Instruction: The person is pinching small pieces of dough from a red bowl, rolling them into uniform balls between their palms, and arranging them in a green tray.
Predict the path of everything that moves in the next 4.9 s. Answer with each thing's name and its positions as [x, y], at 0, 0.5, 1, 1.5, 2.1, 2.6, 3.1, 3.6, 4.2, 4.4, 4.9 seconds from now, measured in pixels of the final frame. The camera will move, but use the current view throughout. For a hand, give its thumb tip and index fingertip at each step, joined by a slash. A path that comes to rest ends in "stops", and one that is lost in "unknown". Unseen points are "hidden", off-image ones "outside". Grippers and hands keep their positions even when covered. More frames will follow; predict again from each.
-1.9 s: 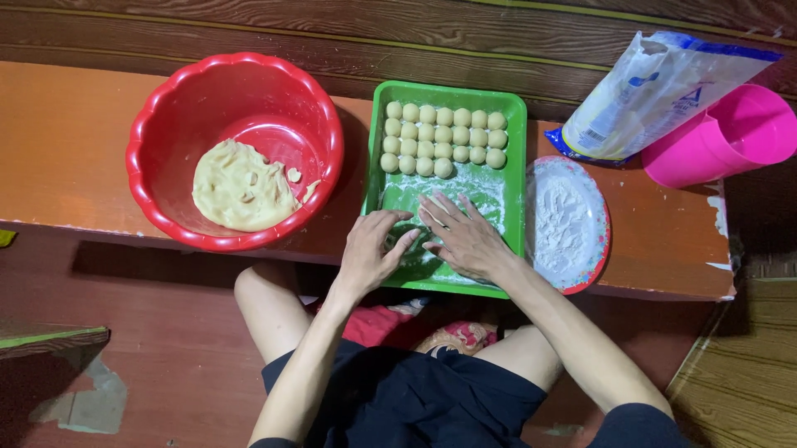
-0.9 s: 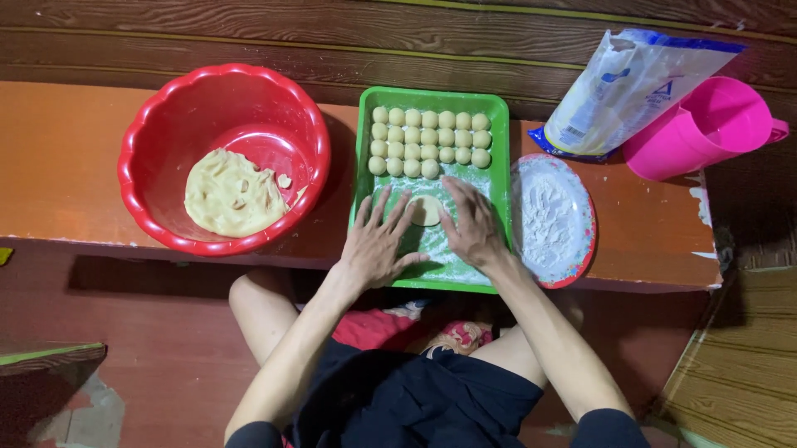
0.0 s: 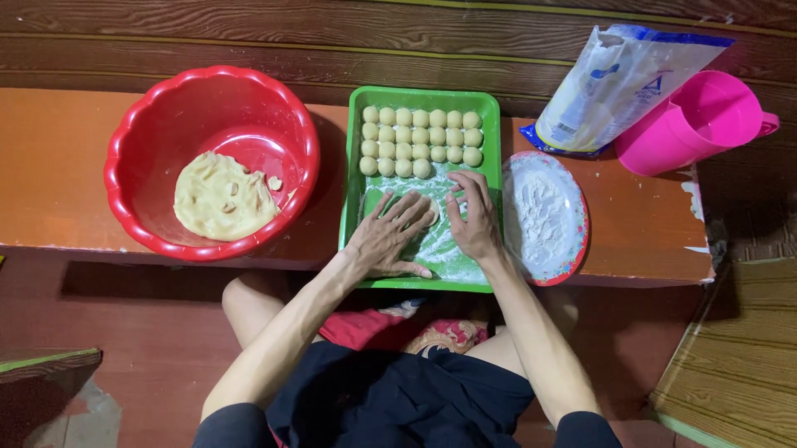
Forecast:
small flattened piece of dough: [422, 212] [426, 214] [419, 208] [422, 215] [450, 202] stops
left hand: [429, 281]/[431, 214] [435, 261]/[439, 203] [391, 226]/[390, 213] [393, 225]/[392, 212] [393, 230]/[392, 214] [399, 236]/[394, 216] [402, 238]/[395, 217] [403, 242]/[396, 219] [453, 264]/[462, 201] [448, 276]/[463, 206] [456, 271]/[466, 211]
right hand: [448, 193]/[447, 174] [447, 195]/[440, 178] [426, 212]/[432, 194] [426, 213]/[427, 201] [456, 223]/[450, 207] [426, 235]/[438, 201] [422, 232]/[433, 198] [422, 229]/[438, 194] [488, 194]/[488, 166] stops

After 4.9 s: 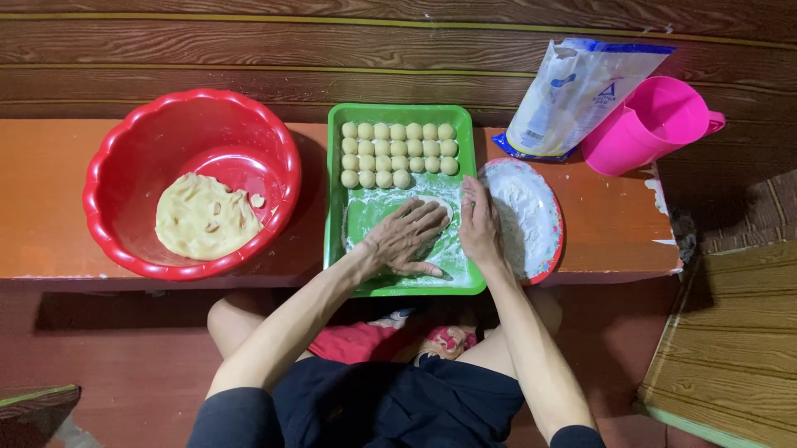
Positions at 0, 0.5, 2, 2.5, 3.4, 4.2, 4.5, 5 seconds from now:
small flattened piece of dough: [431, 214] [432, 215] [432, 210] [430, 211] [429, 213] [432, 218] [417, 226] [392, 211]
left hand: [439, 277]/[446, 219] [444, 275]/[452, 213] [450, 253]/[447, 197] [399, 240]/[401, 210] [395, 237]/[398, 218] [398, 237]/[399, 221] [410, 239]/[404, 210] [393, 223]/[389, 206]
right hand: [466, 199]/[466, 177] [466, 199]/[467, 178] [459, 198]/[460, 179] [422, 237]/[426, 205] [425, 213]/[420, 190] [434, 211]/[430, 211] [420, 217]/[414, 208] [398, 209]/[402, 204]

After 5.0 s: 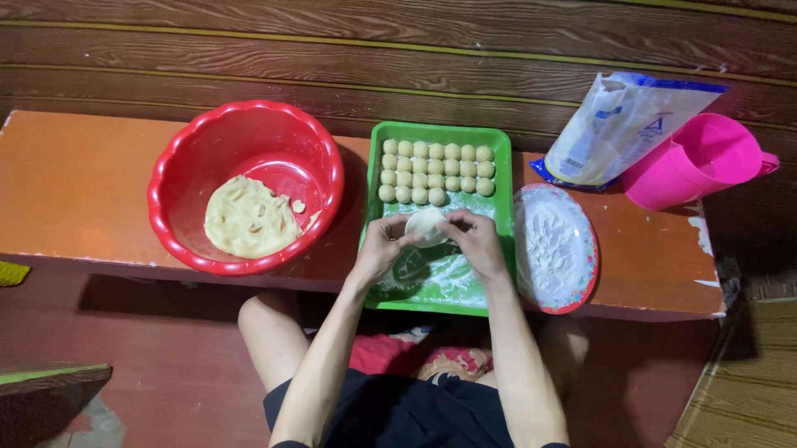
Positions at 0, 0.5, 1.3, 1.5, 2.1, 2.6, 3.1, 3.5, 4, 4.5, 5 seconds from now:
small flattened piece of dough: [426, 227] [427, 240] [422, 232] [421, 237] [422, 240] [419, 243] [424, 244] [416, 241] [424, 241] stops
left hand: [426, 238]/[423, 221] [427, 242]/[423, 234] [418, 238]/[415, 226] [424, 247]/[419, 231] [426, 247]/[422, 238] [419, 235]/[421, 233] [424, 245]/[423, 237] [418, 234]/[417, 226] [424, 242]/[420, 234] stops
right hand: [433, 224]/[437, 220] [425, 238]/[431, 211] [429, 238]/[433, 230] [426, 229]/[428, 222] [426, 234]/[433, 215] [428, 242]/[433, 230] [425, 235]/[430, 224] [428, 243]/[432, 233] [430, 234]/[432, 225] [430, 229]/[431, 225] [425, 234]/[429, 226]

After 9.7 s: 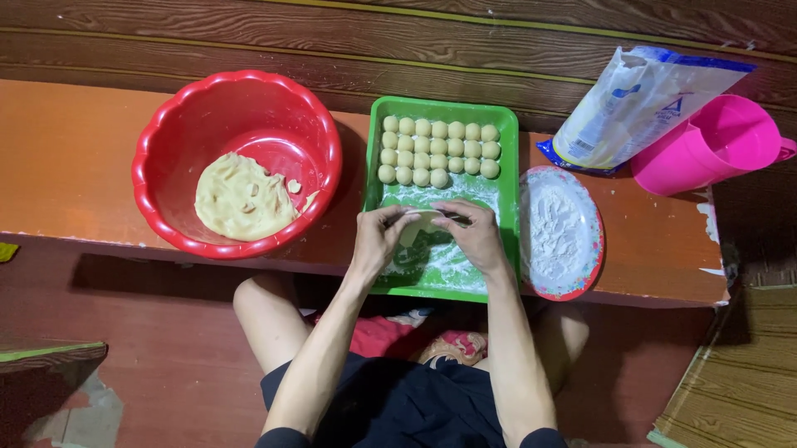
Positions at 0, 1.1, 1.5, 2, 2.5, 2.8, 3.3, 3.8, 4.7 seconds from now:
small flattened piece of dough: [421, 225] [419, 222] [425, 223] [448, 204] [437, 215] [439, 212] [413, 211] [418, 215] [406, 226]
left hand: [417, 219]/[421, 213] [414, 210]/[416, 207] [420, 208]/[422, 211] [450, 173]/[452, 173] [426, 224]/[417, 203] [422, 219]/[416, 195] [346, 187]/[414, 175] [351, 190]/[424, 176] [338, 197]/[411, 172]
right hand: [433, 216]/[433, 205] [433, 218]/[434, 203] [435, 210]/[432, 198] [469, 194]/[456, 192] [453, 196]/[446, 192] [451, 188]/[445, 187] [445, 193]/[442, 179] [436, 243]/[431, 232] [414, 238]/[426, 223]

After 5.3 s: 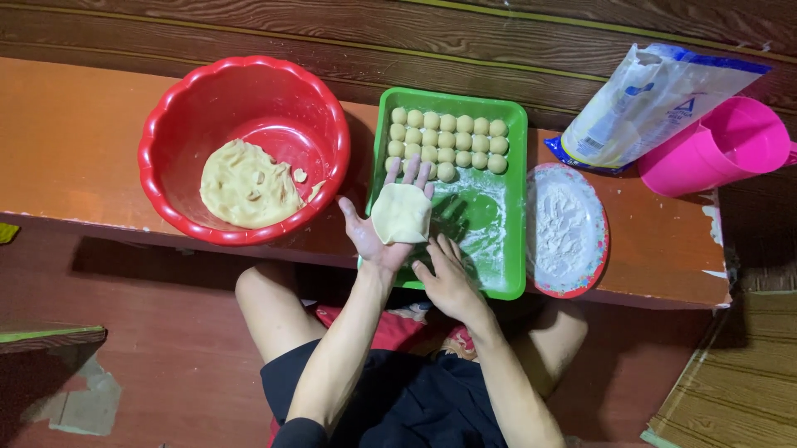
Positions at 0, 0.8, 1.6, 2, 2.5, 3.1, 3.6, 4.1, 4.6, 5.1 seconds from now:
small flattened piece of dough: [401, 214] [404, 216] [405, 220] [402, 220] [413, 230] [412, 229] [410, 234] [409, 222] stops
left hand: [334, 194]/[395, 157] [343, 187]/[402, 159] [348, 184]/[412, 158] [348, 184]/[415, 160] [344, 182]/[441, 173] [357, 181]/[433, 172] [353, 182]/[432, 170] [346, 186]/[405, 166] [339, 188]/[406, 161] [339, 191]/[407, 161]
right hand: [415, 265]/[429, 241] [438, 252]/[425, 203] [421, 228]/[422, 213] [410, 237]/[412, 208] [421, 208]/[421, 198] [414, 222]/[408, 193] [407, 229]/[407, 215] [389, 248]/[414, 238] [401, 234]/[415, 230] [389, 226]/[413, 231]

